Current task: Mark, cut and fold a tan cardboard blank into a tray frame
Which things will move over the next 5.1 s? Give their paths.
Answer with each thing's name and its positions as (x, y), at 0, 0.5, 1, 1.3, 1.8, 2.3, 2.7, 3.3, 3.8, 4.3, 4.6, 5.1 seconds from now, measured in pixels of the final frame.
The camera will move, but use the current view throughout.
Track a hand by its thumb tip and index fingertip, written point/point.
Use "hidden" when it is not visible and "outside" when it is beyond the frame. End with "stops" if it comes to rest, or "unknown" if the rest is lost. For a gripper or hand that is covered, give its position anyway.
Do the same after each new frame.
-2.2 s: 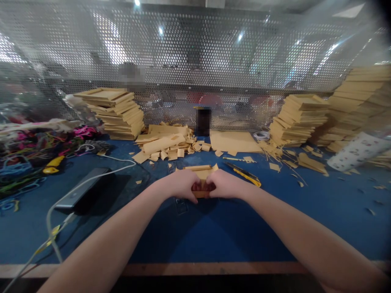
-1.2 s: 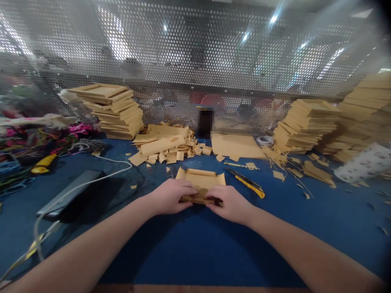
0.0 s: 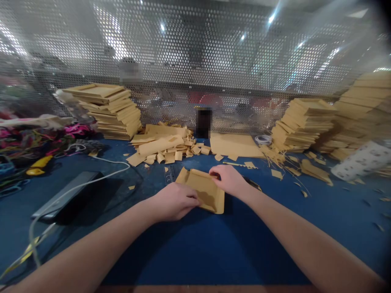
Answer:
tan cardboard tray frame: (200, 189) (200, 191) (200, 196) (200, 197) (201, 197) (201, 195) (201, 194) (200, 196) (197, 198) (195, 199) stops
left hand: (194, 207)/(201, 207) (198, 205)/(202, 208) (197, 208)/(205, 187) (198, 209)/(202, 184) (198, 209)/(200, 185) (198, 208)/(205, 184) (198, 209)/(204, 182) (200, 209)/(203, 181) (195, 212)/(204, 184) stops
right hand: (216, 177)/(211, 177) (212, 179)/(208, 179) (211, 181)/(205, 182) (212, 181)/(205, 182) (215, 179)/(211, 180) (208, 218)/(204, 216) (208, 217)/(201, 218) (228, 197)/(220, 197) (222, 210)/(216, 210) (220, 214)/(213, 217) (217, 213)/(214, 218) (217, 206)/(207, 216)

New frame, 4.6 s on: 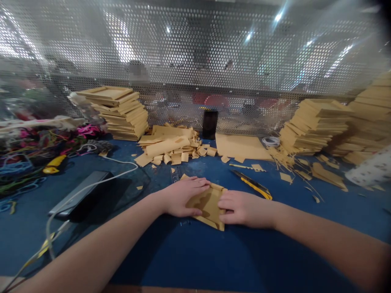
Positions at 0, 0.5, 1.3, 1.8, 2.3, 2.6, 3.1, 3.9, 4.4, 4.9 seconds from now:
tan cardboard tray frame: (203, 201) (201, 199) (201, 199) (201, 198) (201, 199) (201, 199) (201, 199) (201, 200) (201, 200) (202, 186)
left hand: (201, 217)/(212, 187) (201, 217)/(211, 188) (201, 216)/(210, 187) (201, 215)/(210, 187) (201, 215)/(210, 188) (201, 215)/(210, 188) (201, 214)/(211, 188) (201, 215)/(211, 189) (200, 216)/(212, 191) (197, 209)/(195, 186)
right hand: (226, 217)/(223, 221) (226, 209)/(216, 219) (224, 218)/(216, 219) (221, 217)/(215, 218) (225, 209)/(216, 214) (226, 211)/(217, 209) (225, 208)/(218, 207) (224, 196)/(218, 185) (225, 191)/(222, 193) (230, 200)/(228, 202)

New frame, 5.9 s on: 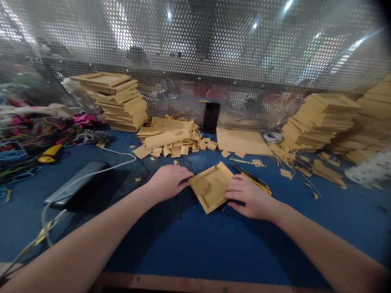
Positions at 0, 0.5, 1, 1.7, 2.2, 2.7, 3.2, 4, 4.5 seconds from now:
tan cardboard tray frame: (213, 187) (215, 190) (215, 190) (215, 194) (215, 193) (216, 195) (213, 201) (211, 203) (210, 203)
left hand: (189, 183)/(193, 177) (192, 187)/(200, 182) (192, 198)/(206, 172) (217, 217)/(215, 180) (216, 217)/(215, 179) (217, 217)/(215, 179) (210, 223)/(216, 182) (208, 224)/(217, 185) unknown
right hand: (231, 202)/(225, 201) (222, 212)/(217, 211) (221, 210)/(216, 211) (220, 216)/(216, 219) (220, 216)/(214, 218) (242, 189)/(227, 186) (237, 197)/(222, 187) (237, 206)/(233, 192) (235, 208)/(230, 206)

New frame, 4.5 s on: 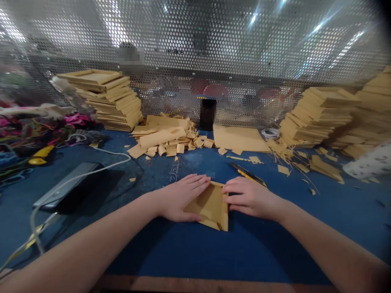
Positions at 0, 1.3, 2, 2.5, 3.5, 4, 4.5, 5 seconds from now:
right hand: (230, 207)/(225, 205) (226, 205)/(221, 209) (227, 210)/(220, 209) (228, 205)/(220, 208) (224, 207)/(216, 185) (225, 200)/(221, 185) (227, 197)/(227, 194) (229, 195)/(228, 195)

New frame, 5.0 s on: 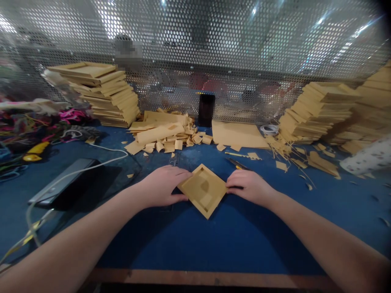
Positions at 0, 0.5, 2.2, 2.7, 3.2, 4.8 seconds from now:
tan cardboard tray frame: (203, 190) (203, 191) (328, 83) (348, 81) (341, 78) (353, 76)
flat tan cardboard sheet: (239, 135) (239, 135) (239, 135) (239, 135) (239, 135) (256, 89)
left hand: (188, 198)/(194, 177) (190, 199)/(194, 177) (190, 180)/(194, 158) (192, 179)/(199, 161) (192, 180)/(201, 164) (187, 191)/(200, 169)
right hand: (227, 191)/(225, 191) (227, 192)/(224, 189) (344, 95)/(352, 90) (369, 85)/(376, 85) (340, 97)/(346, 90) (289, 68)/(284, 66)

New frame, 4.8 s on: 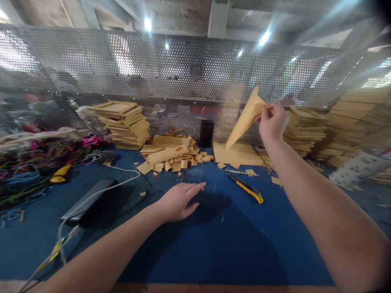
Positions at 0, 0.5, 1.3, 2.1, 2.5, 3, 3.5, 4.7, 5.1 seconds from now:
flat tan cardboard sheet: (246, 118) (208, 154) (205, 167) (209, 180) (209, 181) (206, 179) (204, 177) (208, 173) (207, 195)
left hand: (197, 204)/(207, 185) (168, 166)/(186, 165) (184, 176)/(185, 168) (183, 183)/(184, 176) (184, 177)/(186, 175) (182, 173)/(183, 171) (181, 172)/(182, 169) (176, 168)/(177, 168) (185, 179)/(185, 174)
right hand: (265, 109)/(262, 107) (250, 163)/(252, 166) (245, 177)/(244, 173) (248, 175)/(244, 165) (249, 176)/(244, 168) (242, 177)/(242, 178) (237, 184)/(236, 182) (242, 179)/(242, 179) (253, 184)/(249, 184)

